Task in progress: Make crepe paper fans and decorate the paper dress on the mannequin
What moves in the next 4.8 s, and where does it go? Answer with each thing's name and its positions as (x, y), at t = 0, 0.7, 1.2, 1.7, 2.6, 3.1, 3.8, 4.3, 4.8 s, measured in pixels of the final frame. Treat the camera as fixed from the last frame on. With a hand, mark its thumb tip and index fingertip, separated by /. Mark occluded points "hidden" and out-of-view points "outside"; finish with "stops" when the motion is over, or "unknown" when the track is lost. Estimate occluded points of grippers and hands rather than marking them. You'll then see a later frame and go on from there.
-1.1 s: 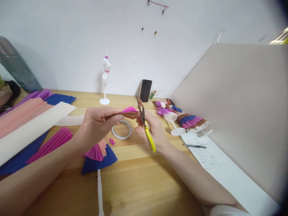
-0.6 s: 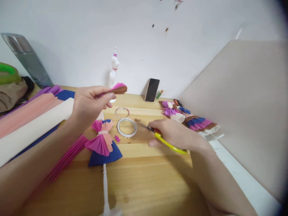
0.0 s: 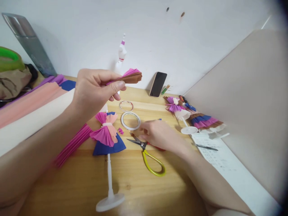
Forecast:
pleated brown and pink crepe paper bundle: (129, 77) (134, 85) (138, 93) (137, 108) (134, 100) (129, 103) (133, 105) (133, 101) (129, 100)
pink paper scraps: (121, 131) (136, 129) (147, 129) stops
brown paper scraps: (133, 135) (144, 132) (151, 130) stops
left hand: (123, 85)/(132, 81) (127, 90)/(131, 92) (130, 98)/(139, 96) (131, 107)/(143, 110) (125, 114)/(139, 95) (125, 115)/(134, 93) (125, 103)/(126, 105) (137, 109)/(140, 101) (138, 106)/(139, 99)
right hand: (143, 136)/(143, 136) (122, 133)/(120, 133) (156, 123)/(152, 128) (136, 127)/(136, 93) (139, 101)/(138, 103) (134, 106)/(133, 108) (134, 106)/(133, 108) (136, 105)/(138, 105) (135, 110)/(135, 108)

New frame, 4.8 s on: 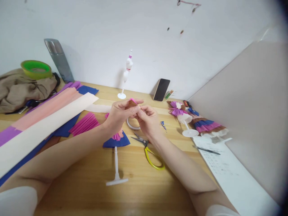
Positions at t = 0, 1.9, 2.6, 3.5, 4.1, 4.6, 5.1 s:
pleated brown and pink crepe paper bundle: (135, 103) (138, 108) (134, 104) (134, 102) (130, 97) (132, 99) (132, 99)
white tape roll: (134, 122) (134, 122) hidden (140, 108) (139, 104) stops
left hand: (142, 108)/(143, 103) (134, 109)/(134, 113) (129, 104)/(132, 108) (133, 105)/(134, 109) (130, 100)/(132, 104) stops

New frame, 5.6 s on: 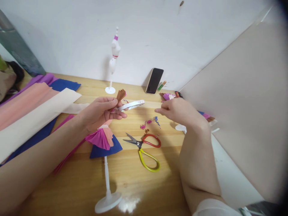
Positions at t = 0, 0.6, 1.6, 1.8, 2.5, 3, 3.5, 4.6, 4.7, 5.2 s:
pleated brown and pink crepe paper bundle: (120, 97) (123, 100) (118, 94) (118, 95) (124, 106) (129, 108) (129, 111) (130, 124) (132, 124) (127, 116)
white tape roll: (131, 105) (134, 110) (128, 121) (126, 122) (128, 124) stops
left hand: (118, 102)/(120, 106) (121, 104)/(123, 110) (111, 98)/(111, 106) (113, 99)/(113, 106) (123, 107)/(121, 114) (123, 112)/(124, 116) (125, 115)/(128, 109) (135, 128)/(125, 129) (136, 127)/(128, 128) (134, 116)/(129, 122)
right hand: (155, 111)/(169, 117) (147, 120)/(135, 112) (128, 126)/(122, 125) (125, 133)/(125, 132) (127, 115)/(124, 109) (124, 116)/(125, 107) (128, 113)/(131, 112) (142, 117)/(144, 116) (141, 132)/(145, 132) (150, 158)/(145, 147)

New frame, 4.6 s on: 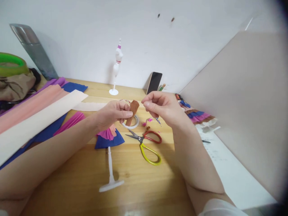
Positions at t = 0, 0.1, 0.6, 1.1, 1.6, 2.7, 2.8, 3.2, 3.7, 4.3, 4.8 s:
scissors with red and yellow handles: (144, 144) (144, 144) (144, 143) (166, 131) (140, 120) (136, 121) (136, 121) (136, 120) (136, 121) (137, 121) (140, 120)
pleated brown and pink crepe paper bundle: (132, 112) (133, 112) (129, 105) (125, 103) (124, 101) (127, 104) (127, 104) (127, 104) (128, 105) (129, 107) (130, 107)
left hand: (136, 115)/(128, 117) (137, 114)/(130, 116) (135, 104)/(131, 110) (127, 101)/(126, 106) (127, 101)/(125, 105) (132, 105)/(127, 109) (132, 105)/(127, 109) (131, 104)/(126, 108) (132, 105)/(128, 107) (135, 108)/(133, 110) (134, 108)/(132, 110)
right hand: (141, 106)/(143, 106) (141, 121)/(145, 122) (152, 152)/(146, 141) (163, 143)/(156, 125) (132, 124)/(131, 110) (127, 122)/(130, 114) (128, 122)/(130, 115) (127, 122)/(130, 117) (127, 123)/(135, 124) (128, 123)/(133, 123) (131, 120)/(135, 121)

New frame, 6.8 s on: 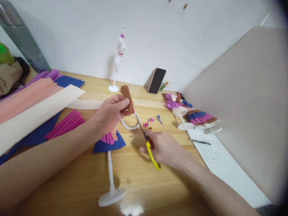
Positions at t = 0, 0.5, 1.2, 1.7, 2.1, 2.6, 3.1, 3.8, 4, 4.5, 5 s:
scissors with red and yellow handles: (148, 144) (146, 162) stops
pleated brown and pink crepe paper bundle: (128, 100) (128, 99) (128, 101) (127, 99) (127, 99) (127, 98) (128, 99) (128, 99) (130, 102) (139, 107) (137, 105)
left hand: (134, 100)/(129, 104) (133, 100)/(129, 103) (133, 101)/(129, 105) (130, 99)/(126, 103) (130, 99)/(127, 103) (131, 99)/(125, 104) (133, 100)/(127, 105) (135, 100)/(126, 105) (136, 103)/(130, 107) (137, 117)/(134, 116) (137, 112)/(134, 107)
right hand: (141, 147)/(145, 143) (146, 150)/(144, 151) (131, 134)/(131, 137) (123, 127)/(125, 131) (156, 112)/(159, 118) (161, 118)/(156, 118) (159, 113)/(157, 115) (151, 110)/(155, 118) (152, 111)/(151, 112) (131, 114)/(131, 106) (137, 109)/(139, 107)

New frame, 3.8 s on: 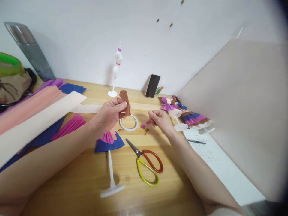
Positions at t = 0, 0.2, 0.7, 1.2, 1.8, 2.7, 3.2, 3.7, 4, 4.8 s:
pleated brown and pink crepe paper bundle: (126, 103) (127, 105) (134, 109) (133, 108) (133, 107) (133, 110) (122, 118) (112, 123) (105, 127) (116, 110)
left hand: (131, 103)/(124, 107) (132, 106)/(127, 109) (134, 117)/(131, 117) (134, 114)/(131, 109) (130, 111)/(132, 113) (127, 112)/(128, 118) (117, 119)/(116, 126) unknown
right hand: (147, 112)/(151, 120) (148, 113)/(148, 115) (128, 115)/(128, 108) (133, 111)/(135, 110) (134, 110)/(135, 107) (132, 113)/(136, 111) (125, 123)/(124, 120) (149, 110)/(148, 110) (137, 120)/(134, 122) (132, 122)/(128, 117)

